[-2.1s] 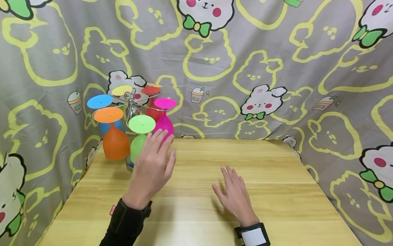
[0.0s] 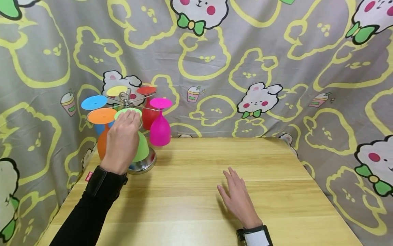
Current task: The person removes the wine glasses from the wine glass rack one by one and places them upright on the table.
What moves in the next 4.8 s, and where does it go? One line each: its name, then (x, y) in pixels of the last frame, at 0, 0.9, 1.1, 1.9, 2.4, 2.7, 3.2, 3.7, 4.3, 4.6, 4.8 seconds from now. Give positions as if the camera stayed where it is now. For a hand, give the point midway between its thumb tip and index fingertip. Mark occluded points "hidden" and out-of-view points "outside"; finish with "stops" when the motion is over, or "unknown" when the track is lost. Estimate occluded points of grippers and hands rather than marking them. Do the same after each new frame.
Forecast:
green plastic wine glass: (140, 140) (149, 138) (152, 141) (172, 158) (187, 168) (192, 176) (191, 179) (188, 182) (193, 184) (194, 183) (196, 183)
left hand: (141, 119) (153, 118) (154, 120) (161, 128) (161, 146) (168, 166) (179, 185) (184, 191) (188, 194) stops

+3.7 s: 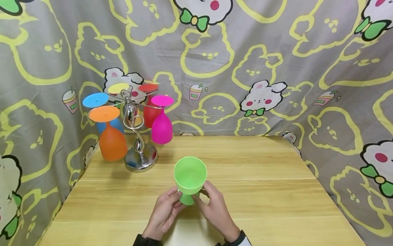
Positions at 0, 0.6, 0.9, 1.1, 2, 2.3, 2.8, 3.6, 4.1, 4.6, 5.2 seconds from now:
green plastic wine glass: (190, 181) (195, 184) (196, 182) (198, 182) (228, 171) (238, 167) (251, 162) (265, 154) (275, 151) stops
right hand: (196, 190) (197, 191) (197, 191) (199, 191) (226, 177) (235, 173) (249, 169) (264, 162) (272, 160) (273, 161) (291, 160)

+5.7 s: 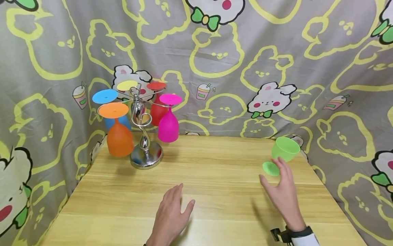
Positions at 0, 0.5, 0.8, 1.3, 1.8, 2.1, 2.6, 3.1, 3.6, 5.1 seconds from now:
pink plastic wine glass: (169, 122) (169, 122) (169, 122) (169, 122) (169, 122) (169, 122) (179, 125) (177, 128) (167, 126) (202, 129)
left hand: (192, 193) (192, 190) (191, 186) (192, 163) (191, 123) (189, 107) (182, 103) (178, 106) (166, 103) (199, 110)
right hand: (272, 169) (237, 184) (232, 189) (232, 192) (232, 193) unknown

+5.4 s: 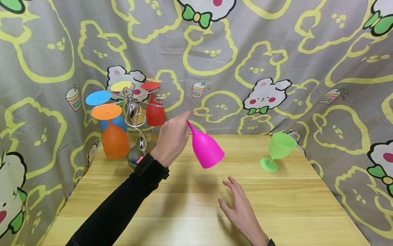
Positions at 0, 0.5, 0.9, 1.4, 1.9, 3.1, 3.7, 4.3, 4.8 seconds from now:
pink plastic wine glass: (204, 145) (210, 160) (212, 168) (212, 177) (205, 184) (215, 180) (241, 175) (272, 172) (283, 170)
left hand: (193, 118) (190, 144) (197, 165) (205, 183) (207, 193) (205, 191) (189, 184) (183, 184) (183, 183)
right hand: (225, 191) (226, 191) (224, 187) (219, 184) (212, 190) (220, 188) (242, 183) (267, 181) (277, 179)

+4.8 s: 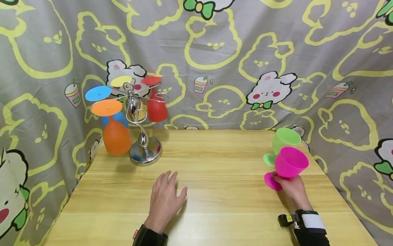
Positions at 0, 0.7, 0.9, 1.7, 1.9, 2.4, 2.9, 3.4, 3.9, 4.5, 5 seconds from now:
pink plastic wine glass: (287, 167) (295, 164) stops
orange plastic wine glass: (115, 131) (115, 131) (115, 131) (115, 131) (115, 131) (115, 131) (115, 131) (115, 131) (119, 132) (107, 132) (123, 129)
left hand: (185, 181) (185, 181) (185, 181) (186, 181) (186, 181) (185, 180) (169, 160) (129, 122) (113, 114) (98, 107) (116, 104)
right hand: (281, 176) (288, 172) (289, 172) (324, 169) (296, 167) (231, 177) (223, 182) (224, 184) (226, 185) unknown

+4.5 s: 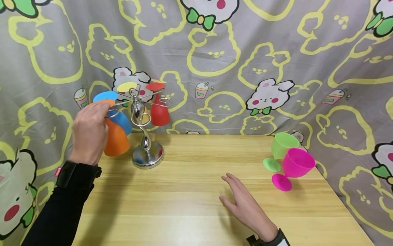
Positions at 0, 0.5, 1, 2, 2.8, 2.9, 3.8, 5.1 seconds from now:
orange plastic wine glass: (113, 133) (128, 131) (142, 148) (178, 171) (197, 181) (199, 182) (207, 182) (241, 170)
left hand: (106, 110) (123, 106) (135, 122) (158, 158) (193, 194) (196, 196) (201, 196) (195, 194)

